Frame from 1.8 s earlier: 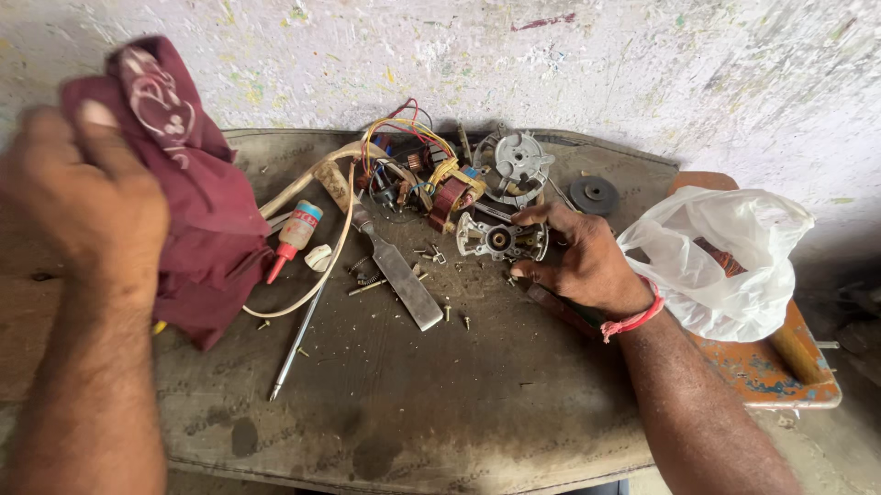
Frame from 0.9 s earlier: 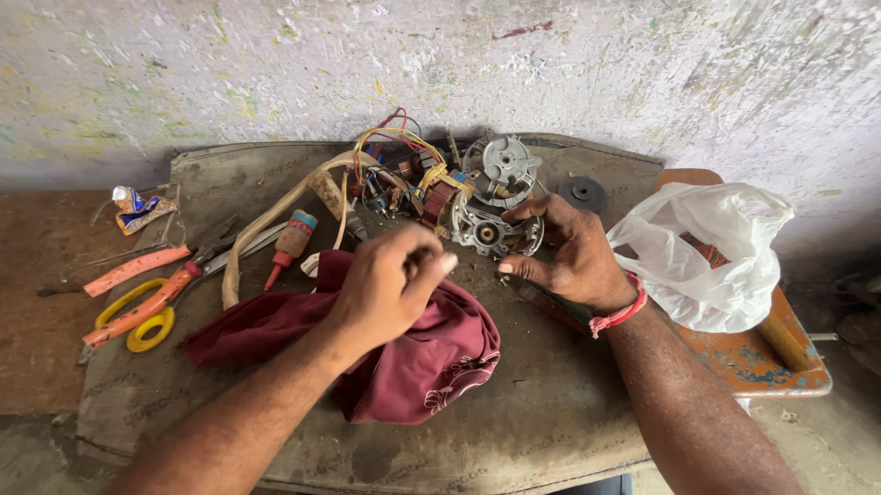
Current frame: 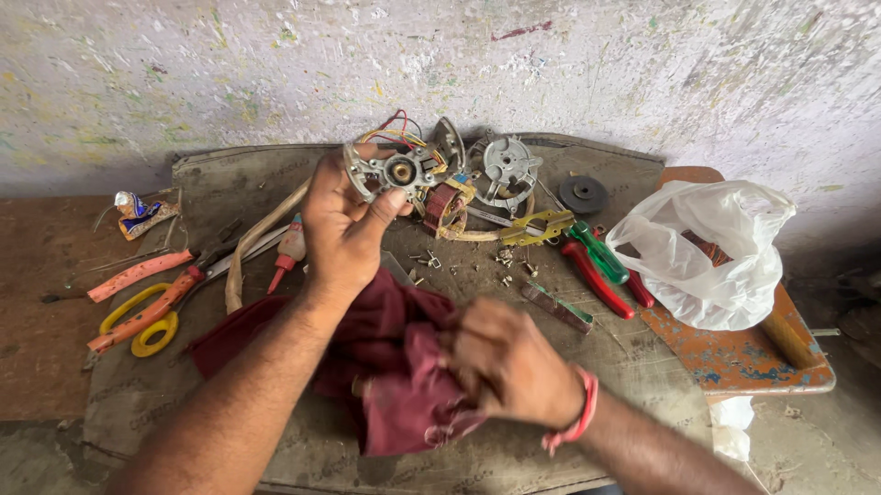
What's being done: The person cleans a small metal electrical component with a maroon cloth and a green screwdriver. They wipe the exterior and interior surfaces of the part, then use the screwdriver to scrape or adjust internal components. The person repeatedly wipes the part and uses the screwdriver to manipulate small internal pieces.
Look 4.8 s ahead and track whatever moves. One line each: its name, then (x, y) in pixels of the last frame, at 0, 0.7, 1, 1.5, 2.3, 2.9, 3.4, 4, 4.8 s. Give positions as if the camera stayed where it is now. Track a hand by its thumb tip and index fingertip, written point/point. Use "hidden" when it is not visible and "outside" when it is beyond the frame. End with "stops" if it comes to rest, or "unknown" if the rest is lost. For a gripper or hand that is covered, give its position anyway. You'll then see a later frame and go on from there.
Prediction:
maroon cloth: (385, 364) (455, 398) (436, 391) (438, 387) (623, 227) (678, 219) (655, 217) (641, 221) (624, 223)
U-shaped metal motor bracket with brass bushing: (402, 168) (444, 218) (437, 218) (366, 195) (476, 241) (496, 248) (487, 260) (489, 274) (479, 281)
left hand: (398, 190)/(375, 154) (435, 241)/(420, 200) (423, 241)/(409, 201) (360, 217)/(339, 180) (460, 260)/(452, 217) (471, 216)/(503, 208) (467, 219)/(503, 216) (483, 227)/(514, 242) (478, 238)/(501, 243)
right hand: (449, 364)/(445, 345) (653, 407)/(625, 387) (489, 406)/(508, 330) (517, 381)/(527, 363) (698, 191)/(704, 191) (575, 195)/(577, 191) (558, 188)/(572, 194) (507, 218)/(513, 231) (516, 209)/(516, 207)

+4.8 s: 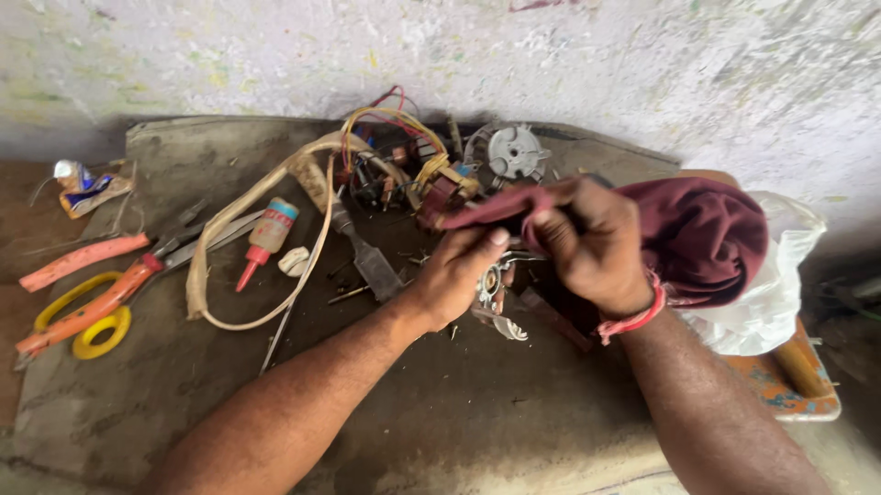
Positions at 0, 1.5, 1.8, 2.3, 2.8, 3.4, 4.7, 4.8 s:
maroon cloth: (681, 237) (686, 239) (687, 236) (705, 236) (681, 235) (689, 244) (672, 205) (698, 223)
U-shaped metal motor bracket with brass bushing: (494, 285) (496, 272) (497, 271) (495, 267) (491, 278) (489, 268) (485, 259) (486, 257)
left hand: (498, 237)/(520, 242) (494, 224)/(508, 244) (493, 225)/(508, 241) (484, 221)/(512, 238) (494, 229)/(511, 249) (482, 218)/(516, 231) (477, 214)/(513, 214) (477, 212)/(512, 211)
right hand: (548, 208)/(549, 206) (549, 229)/(552, 220) (547, 229)/(552, 224) (595, 185)/(608, 190) (544, 231)/(542, 222) (550, 234)/(561, 236) (643, 182)/(656, 201) (571, 218)/(585, 234)

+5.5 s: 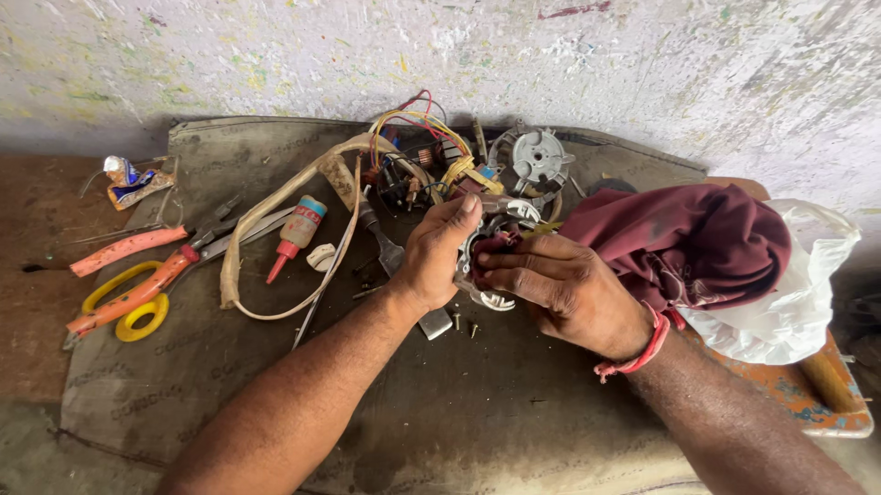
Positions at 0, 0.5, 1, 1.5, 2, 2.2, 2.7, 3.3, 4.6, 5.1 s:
maroon cloth: (677, 243) (676, 247) (678, 247) (673, 244) (675, 244) (674, 244) (675, 244) (698, 234) (677, 245) (679, 244)
U-shaped metal motor bracket with brass bushing: (485, 252) (492, 262) (491, 262) (496, 260) (494, 260) (498, 264) (492, 260) (495, 259) (494, 268) (496, 270)
left hand: (470, 196)/(508, 207) (490, 214)/(527, 217) (490, 215)/(525, 210) (494, 218)/(529, 214) (495, 217)/(526, 216) (503, 220)/(535, 217) (492, 212)/(527, 209) (480, 201)/(535, 202) (493, 220)/(534, 217) (500, 217)/(537, 228)
right hand: (525, 305)/(482, 276) (513, 288)/(489, 272) (519, 294)/(489, 275) (501, 267)/(505, 261) (523, 296)/(498, 269) (502, 278)/(500, 274) (521, 281)/(508, 253) (585, 229)/(605, 234) (515, 277)/(511, 261) (515, 298)/(491, 270)

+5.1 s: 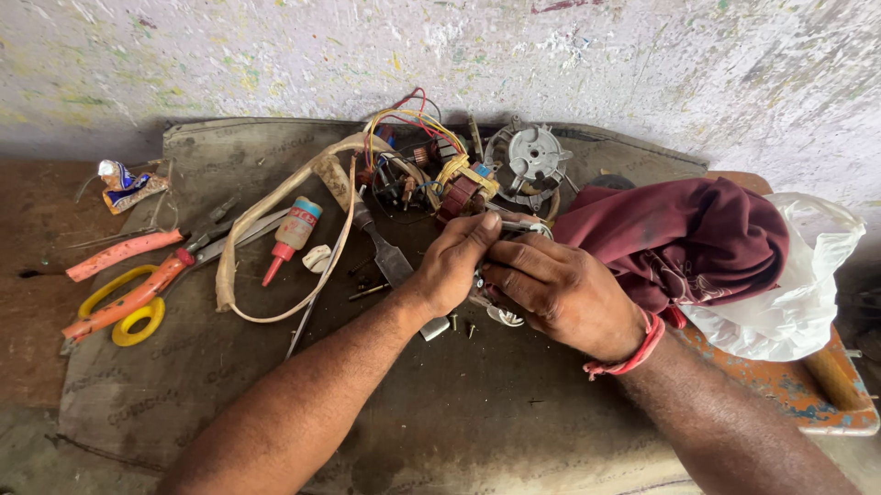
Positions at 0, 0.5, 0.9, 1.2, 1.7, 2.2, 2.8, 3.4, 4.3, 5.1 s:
maroon cloth: (674, 239) (674, 239) (675, 244) (675, 243) (679, 239) (675, 233) (684, 235) (675, 233) (699, 232) (689, 239)
U-shaped metal motor bracket with brass bushing: (490, 269) (489, 269) (500, 265) (491, 260) (484, 262) (491, 268) (492, 253) (491, 253) (489, 236) (470, 206)
left hand: (493, 215)/(532, 226) (488, 215)/(530, 224) (500, 231)/(526, 209) (485, 218)/(521, 202) (470, 204)/(514, 198) (489, 220)/(523, 211) (475, 223)/(505, 193) (482, 221)/(504, 196) (469, 220)/(481, 171) (462, 221)/(451, 165)
right hand: (510, 297)/(484, 269) (519, 302)/(491, 281) (510, 273)/(508, 264) (520, 277)/(509, 266) (508, 279)/(486, 233) (516, 287)/(507, 269) (534, 284)/(514, 269) (516, 306)/(520, 286) (571, 210)/(568, 214) (559, 246)/(552, 254)

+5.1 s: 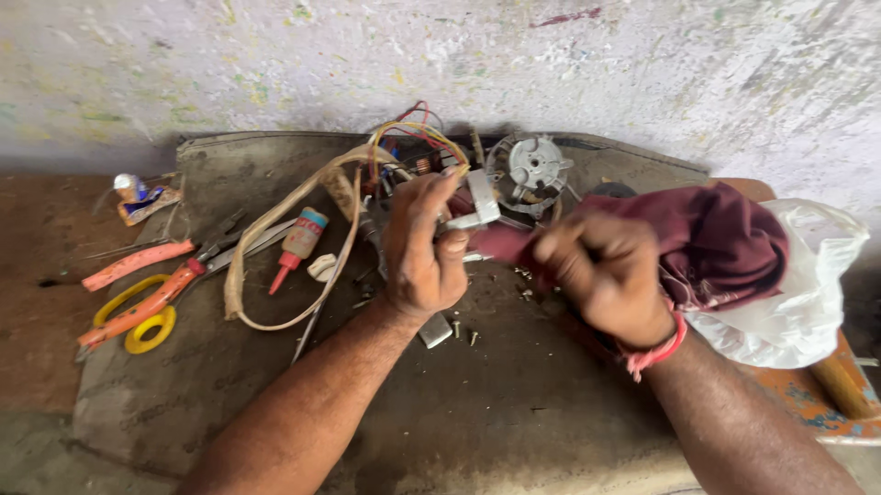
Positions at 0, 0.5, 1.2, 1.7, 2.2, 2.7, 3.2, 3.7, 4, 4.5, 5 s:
U-shaped metal motor bracket with brass bushing: (469, 213) (494, 230) (511, 243) (496, 244) (505, 253) (503, 247) (500, 262) (501, 253) (500, 264) (490, 253) (489, 257)
left hand: (461, 228)/(451, 174) (480, 244)/(469, 183) (518, 290)/(502, 166) (524, 298)/(483, 159) (541, 308)/(495, 170) (539, 301)/(489, 161) (537, 318)/(509, 172) (538, 310)/(501, 166) (536, 319)/(510, 172) (526, 306)/(491, 160) (527, 315)/(503, 165)
right hand: (557, 252)/(551, 260) (503, 273)/(501, 234) (546, 222)/(558, 216) (520, 258)/(507, 232) (526, 254)/(516, 228) (547, 254)/(537, 235) (521, 265)/(512, 240) (532, 265)/(521, 231) (512, 268)/(507, 251) (518, 274)/(504, 231) (531, 275)/(495, 245)

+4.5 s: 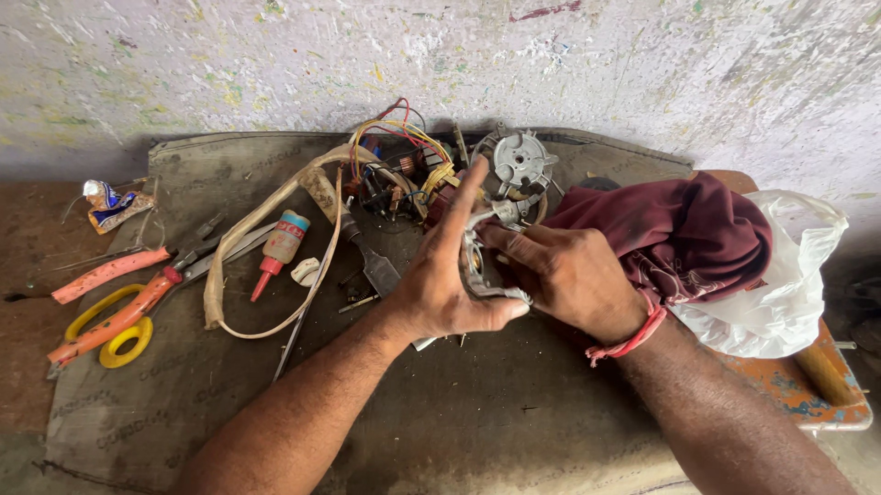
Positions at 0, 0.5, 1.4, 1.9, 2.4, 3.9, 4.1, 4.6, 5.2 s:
maroon cloth: (661, 234) (661, 236) (660, 235) (663, 236) (686, 231) (686, 228) (676, 237) (685, 233) (663, 235)
U-shaped metal motor bracket with brass bushing: (478, 254) (477, 258) (487, 270) (490, 273) (483, 250) (497, 255) (498, 261) (503, 256) (493, 279)
left hand: (515, 306)/(476, 161) (517, 315)/(488, 166) (522, 323)/(496, 174) (522, 325)/(503, 178) (517, 304)/(472, 157) (540, 322)/(510, 210) (537, 324)/(522, 219) (503, 288)/(516, 223) (493, 232)/(510, 236)
right hand: (508, 274)/(492, 232) (520, 275)/(483, 246) (507, 266)/(492, 242) (517, 276)/(507, 245) (557, 214)/(559, 204) (551, 210)/(560, 208) (517, 245)/(530, 239) (567, 193)/(582, 198) (519, 237)/(527, 234)

